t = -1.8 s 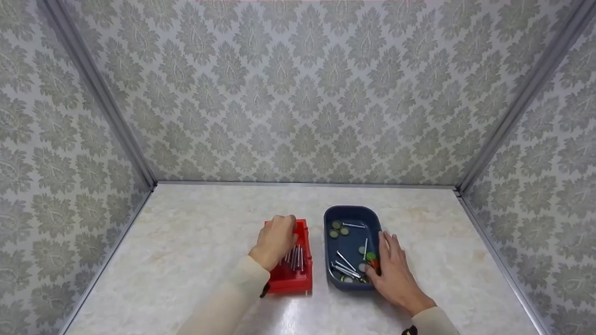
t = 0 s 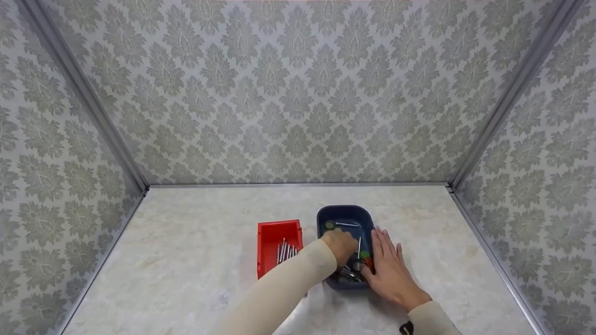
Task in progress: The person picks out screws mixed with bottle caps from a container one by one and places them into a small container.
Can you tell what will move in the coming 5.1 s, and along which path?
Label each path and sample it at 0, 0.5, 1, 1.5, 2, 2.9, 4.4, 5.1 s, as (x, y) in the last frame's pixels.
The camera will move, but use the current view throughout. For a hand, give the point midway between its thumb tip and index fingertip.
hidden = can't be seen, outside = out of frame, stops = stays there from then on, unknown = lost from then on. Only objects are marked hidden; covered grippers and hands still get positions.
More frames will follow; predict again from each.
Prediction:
silver screw: hidden hidden hidden (354, 248) (348, 244) (319, 238) (288, 241) hidden
left hand: (341, 254) (339, 256) (342, 250) (345, 250) (346, 242) (318, 237) (285, 238) (284, 236)

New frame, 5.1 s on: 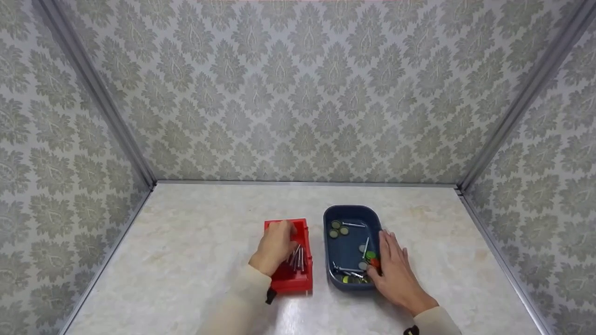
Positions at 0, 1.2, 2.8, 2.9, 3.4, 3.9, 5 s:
silver screw: (350, 269) (350, 269) hidden hidden hidden hidden (360, 248)
left hand: (291, 235) (334, 244) (352, 260) (356, 259) (352, 252) unknown

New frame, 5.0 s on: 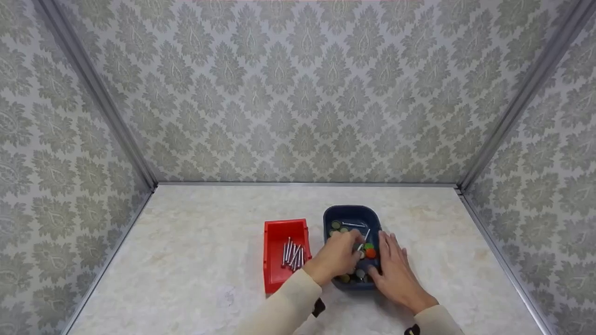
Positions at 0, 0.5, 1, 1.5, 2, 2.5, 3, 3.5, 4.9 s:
silver screw: (359, 248) (350, 239) (332, 237) (316, 233) (299, 232) (291, 234) hidden hidden (275, 252)
left hand: (358, 245) (347, 238) (330, 235) (313, 231) (297, 229) (289, 231) (282, 236) (284, 233) (343, 247)

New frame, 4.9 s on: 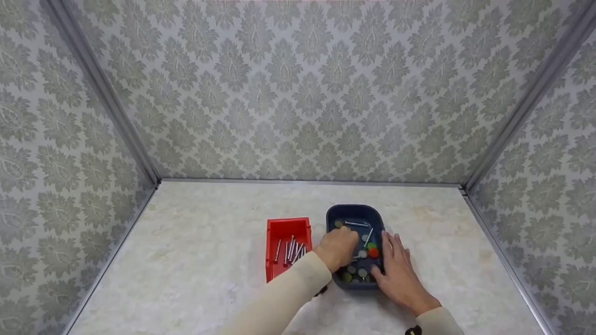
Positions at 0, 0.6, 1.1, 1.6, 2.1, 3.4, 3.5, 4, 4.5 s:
silver screw: hidden hidden hidden (356, 254) (352, 248) (307, 229) (302, 230) (293, 236) hidden
left hand: (346, 246) (348, 251) (348, 252) (349, 251) (349, 248) (304, 227) (299, 228) (291, 236) (291, 233)

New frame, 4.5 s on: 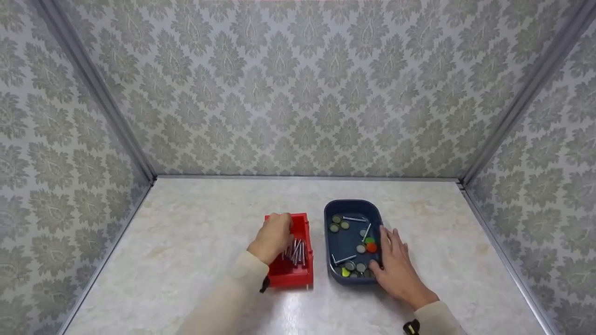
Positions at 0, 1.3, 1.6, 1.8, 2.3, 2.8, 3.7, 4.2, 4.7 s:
silver screw: (346, 259) hidden hidden hidden hidden (352, 245) (325, 232) (309, 229) (297, 229)
left hand: (289, 229) (347, 244) unknown

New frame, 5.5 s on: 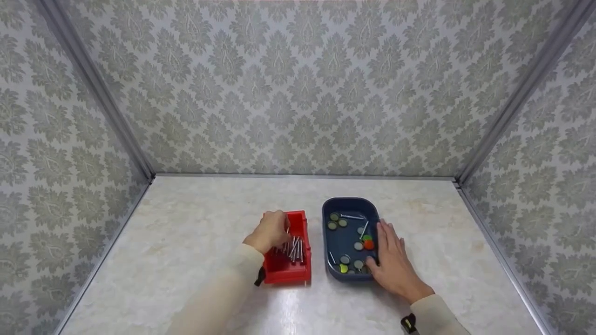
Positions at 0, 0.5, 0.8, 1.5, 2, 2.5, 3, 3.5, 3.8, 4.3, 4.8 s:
silver screw: (352, 217) (352, 217) (352, 217) (352, 217) hidden hidden hidden hidden (354, 230) (344, 228) (324, 221)
left hand: (285, 232) (286, 229) (295, 222) (346, 221) (348, 223) (348, 229) (345, 238) (348, 235) (349, 232) (342, 227) (322, 221)

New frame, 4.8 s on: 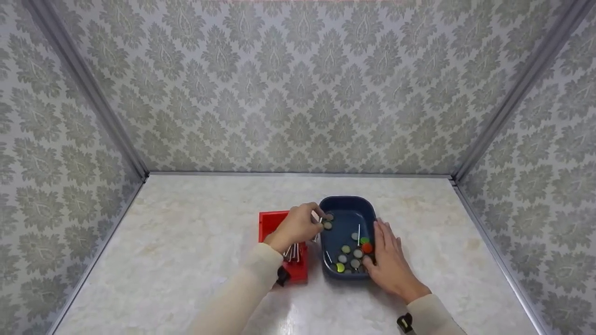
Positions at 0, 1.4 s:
silver screw: (320, 221) (288, 227)
left hand: (319, 220) (285, 228)

